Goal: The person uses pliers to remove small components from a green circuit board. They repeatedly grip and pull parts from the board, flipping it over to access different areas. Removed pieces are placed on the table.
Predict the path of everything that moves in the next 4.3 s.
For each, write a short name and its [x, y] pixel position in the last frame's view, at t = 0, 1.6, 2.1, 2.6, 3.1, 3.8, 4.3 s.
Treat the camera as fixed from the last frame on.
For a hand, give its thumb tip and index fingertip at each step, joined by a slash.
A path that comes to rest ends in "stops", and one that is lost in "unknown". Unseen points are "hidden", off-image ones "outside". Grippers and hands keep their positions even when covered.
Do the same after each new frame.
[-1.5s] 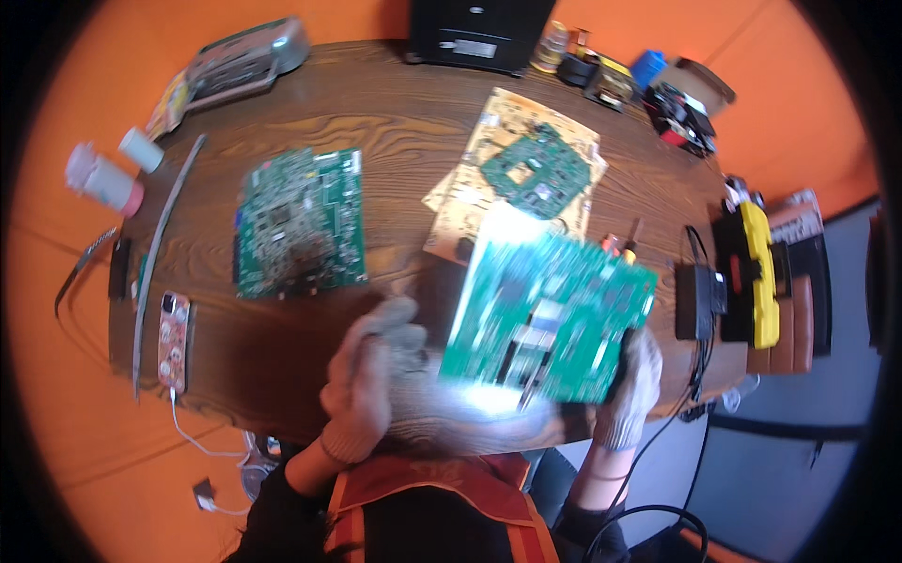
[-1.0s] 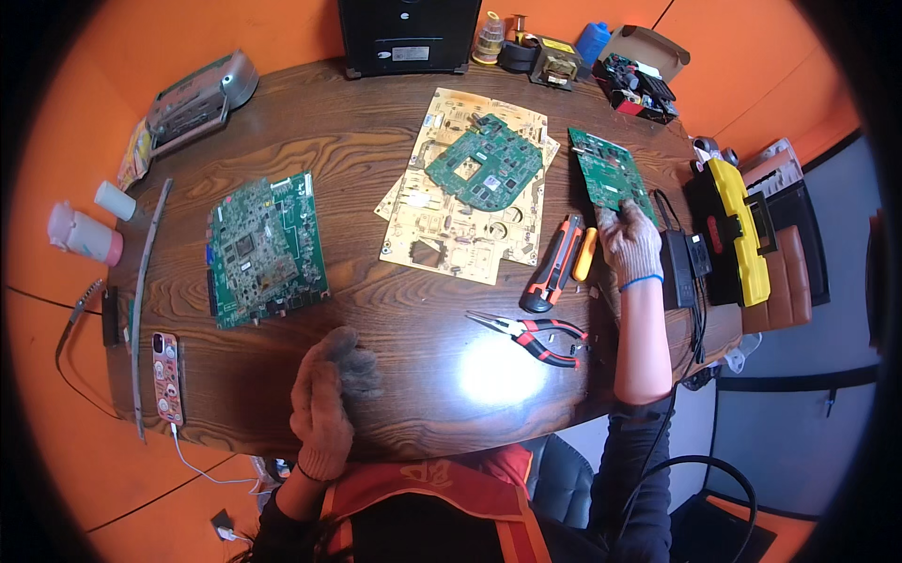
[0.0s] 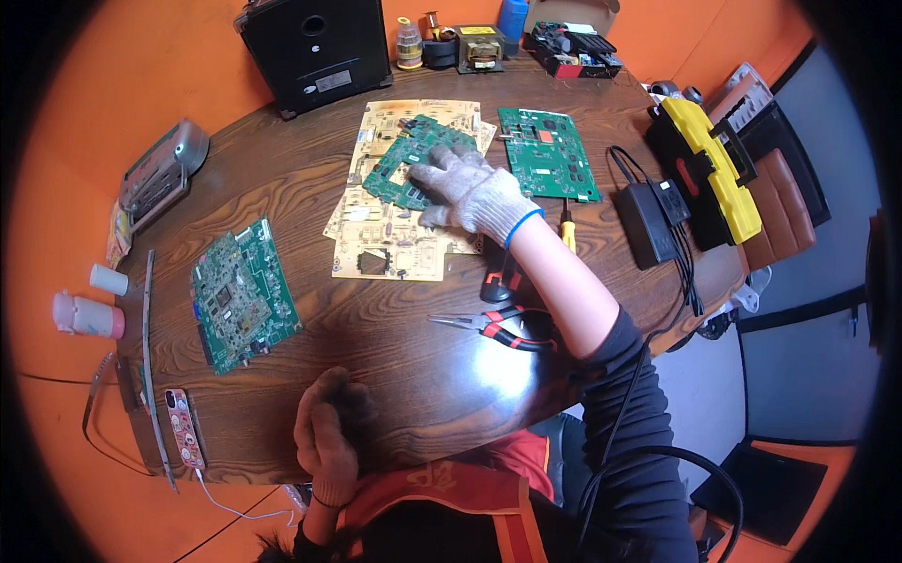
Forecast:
rounded green circuit board with square cutout: [416, 160] [396, 369] [378, 355] [378, 362] [380, 362] [376, 357] [372, 345]
red and black needle-nose pliers: [493, 325] [493, 325] [493, 325] [493, 325] [495, 318] [579, 317] [550, 355]
left hand: [318, 402]/[336, 374] [378, 374]/[392, 346] [343, 345]/[368, 330] [318, 351]/[352, 328] [319, 352]/[355, 331] [329, 343]/[364, 318] [337, 355]/[349, 336]
right hand: [426, 212]/[418, 169] [485, 379]/[456, 354] [525, 326]/[537, 291] [509, 353]/[514, 316] [507, 343]/[519, 318] [572, 342]/[570, 314] [548, 396]/[541, 360]

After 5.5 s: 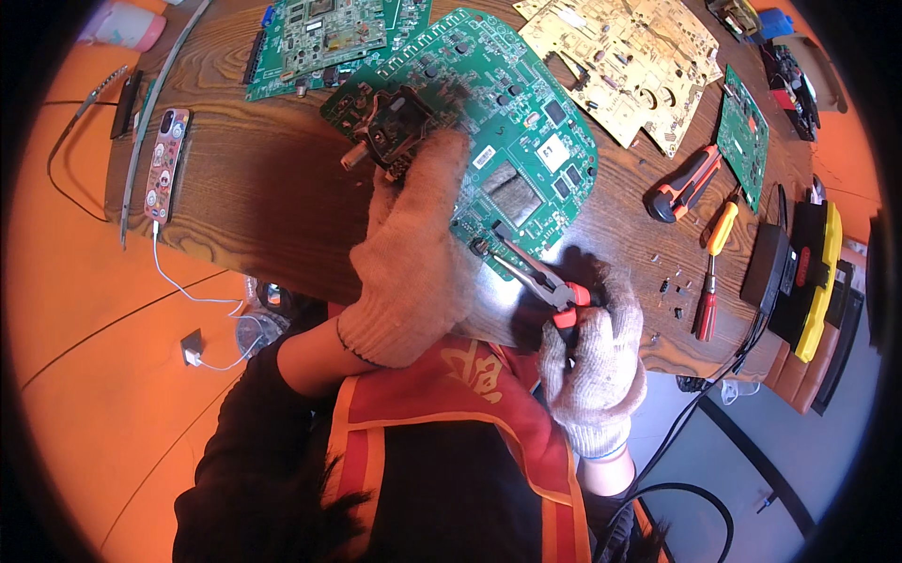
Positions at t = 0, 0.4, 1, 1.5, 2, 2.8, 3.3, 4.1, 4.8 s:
rounded green circuit board with square cutout: [496, 148] [510, 151] [528, 165] [529, 177] [534, 179] [538, 208] [519, 197] [511, 205] [519, 216]
red and black needle-nose pliers: [560, 294] [556, 294] [555, 311] [545, 325] [591, 352] [596, 413] [596, 382] [625, 324] [603, 341]
left hand: [474, 200]/[435, 137] [468, 235]/[475, 144] [512, 192]/[486, 148] [475, 157]/[490, 135] [498, 129]/[517, 123] [499, 149]/[502, 149] [485, 130]/[480, 128] [469, 129]/[478, 131] [513, 157]/[506, 147]
right hand: [559, 328]/[581, 301] [545, 324]/[574, 300] [546, 353]/[561, 306] [537, 373]/[546, 321] [574, 410]/[539, 362] [539, 454]/[528, 405] [569, 435]/[537, 374] [639, 342]/[649, 288] [618, 350]/[624, 312]

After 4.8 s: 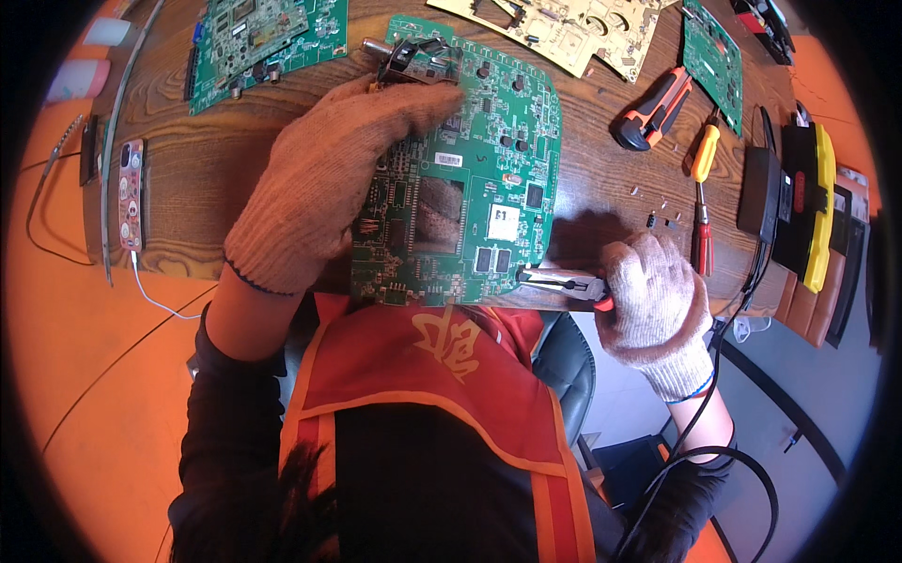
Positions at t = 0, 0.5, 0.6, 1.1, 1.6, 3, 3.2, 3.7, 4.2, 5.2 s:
rounded green circuit board with square cutout: [464, 166] [467, 163] [461, 157] [488, 153] [468, 140] [460, 136] [453, 125] [461, 121] [465, 126] [529, 207]
red and black needle-nose pliers: [589, 289] [570, 308] [570, 302] [604, 274] [593, 316] [604, 333] [638, 274] [620, 224] [596, 282] [686, 272]
left hand: [440, 104]/[440, 98] [448, 88]/[438, 98] [433, 87]/[432, 97] [430, 91]/[435, 89] [400, 87]/[427, 80] [390, 87]/[427, 78] [363, 92]/[382, 73] [379, 95]/[400, 81] [367, 82]/[418, 74] [474, 163]/[464, 144]
right hand: [612, 297]/[609, 254] [590, 323]/[584, 281] [581, 317]/[579, 278] [562, 314]/[568, 278] [586, 389]/[539, 337] [575, 348]/[588, 288] [632, 278]/[667, 230] [628, 249]/[642, 202] [570, 318]/[564, 279] [690, 278]/[718, 227]

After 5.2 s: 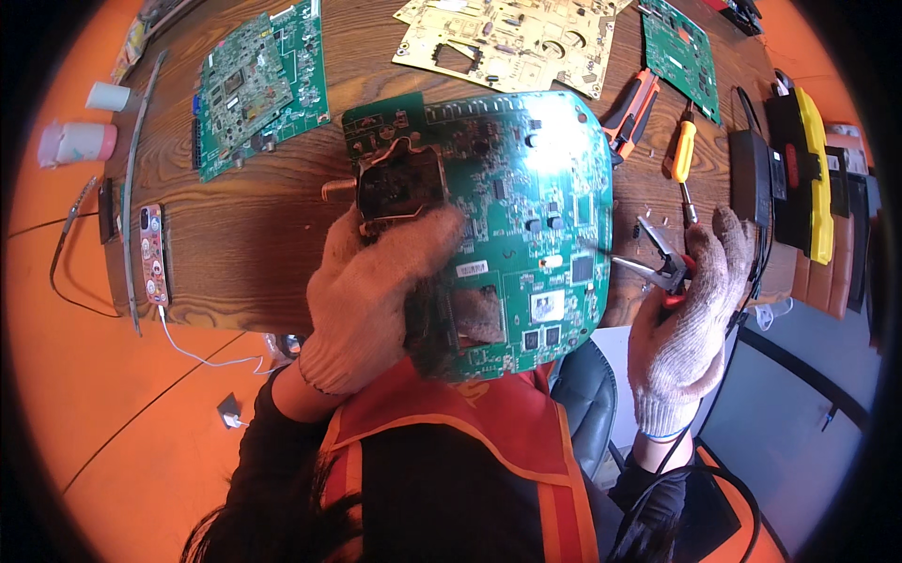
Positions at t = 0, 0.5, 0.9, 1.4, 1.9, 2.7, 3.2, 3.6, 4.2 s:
rounded green circuit board with square cutout: [496, 243] [503, 262] [490, 272] [487, 269] [492, 206] [533, 207] [492, 181] [510, 197] [522, 180]
red and black needle-nose pliers: [672, 276] [627, 267] [599, 289] [593, 293] [586, 235] [627, 323] [574, 327] [568, 322] [544, 309]
left hand: [437, 215]/[435, 194] [478, 241]/[469, 229] [469, 231]/[455, 221] [472, 231]/[463, 228] [472, 198]/[465, 181] [478, 251]/[496, 214] [443, 213]/[415, 193] [484, 258]/[463, 229] [498, 220]/[484, 177]
right hand: [680, 280]/[696, 225] [653, 274]/[657, 224] [626, 302]/[630, 254] [614, 314]/[614, 266] [595, 276]/[599, 235] [669, 394]/[623, 370] [570, 389]/[538, 350] [552, 363]/[529, 342] [516, 379]/[489, 329]

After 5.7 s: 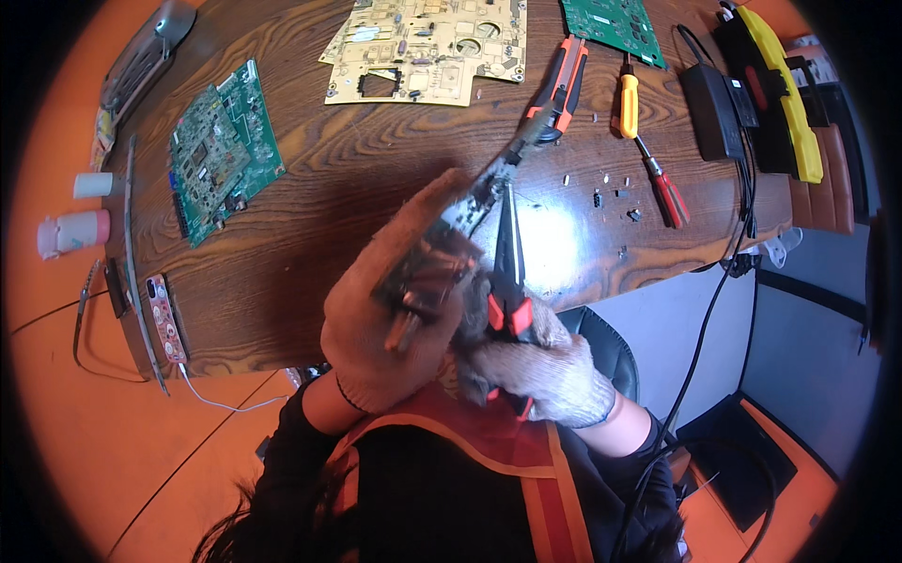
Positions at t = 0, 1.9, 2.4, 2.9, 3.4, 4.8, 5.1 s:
rounded green circuit board with square cutout: [475, 207] [451, 233] [449, 249] [434, 197] [457, 180] [465, 181] [464, 178]
red and black needle-nose pliers: [509, 298] [563, 200] [560, 231] [543, 208] [532, 306] [526, 292] [525, 291]
left hand: [444, 270]/[436, 204] [416, 213]/[424, 202] [424, 221]/[428, 217] [409, 186]/[400, 167] [463, 230]/[459, 212] [465, 252]/[442, 224] [466, 252]/[442, 218]
right hand: [497, 350]/[474, 308] [588, 193]/[581, 150] [588, 239]/[575, 198] [562, 241]/[560, 205] [569, 376]/[515, 351] [499, 367]/[485, 295] [506, 361]/[483, 319]

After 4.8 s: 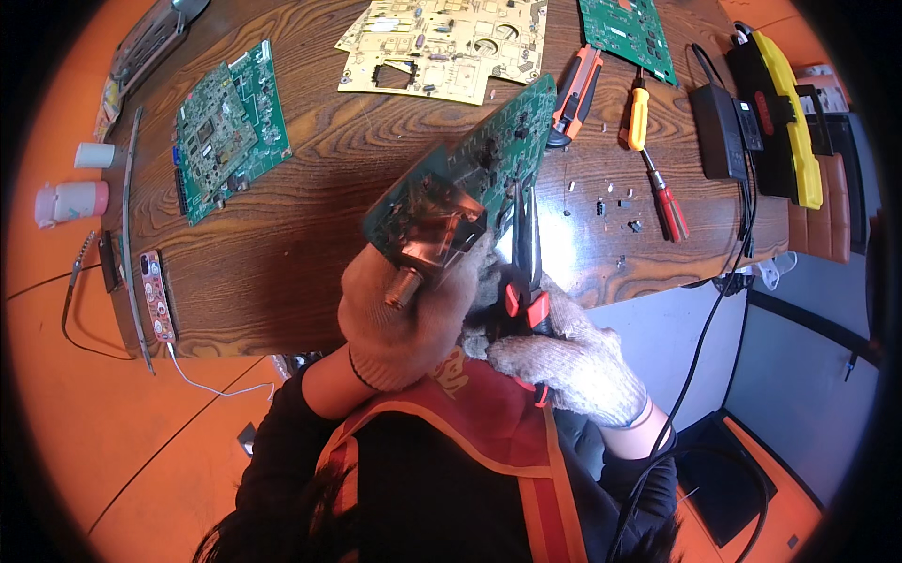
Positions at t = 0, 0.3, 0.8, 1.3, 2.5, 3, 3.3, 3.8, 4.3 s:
rounded green circuit board with square cutout: [476, 177] [476, 174] [485, 184] [471, 184] [480, 242] [403, 223] [481, 233] [552, 175] [375, 205]
red and black needle-nose pliers: [526, 293] [525, 292] [518, 280] [525, 274] [597, 251] [617, 239] [613, 239] [616, 236] [620, 233]
left hand: [470, 249]/[450, 218] [471, 249]/[451, 213] [475, 256]/[465, 157] [462, 249]/[447, 174] [442, 192]/[456, 192] [358, 189]/[374, 188] [416, 167]/[472, 179] [489, 119]/[562, 125] [339, 172]/[387, 138]
right hand: [495, 366]/[485, 293] [502, 360]/[481, 317] [499, 319]/[492, 279] [501, 304]/[506, 269] [569, 244]/[583, 230] [602, 270]/[619, 212] [598, 284]/[612, 216] [615, 270]/[624, 228] [594, 242]/[613, 188]

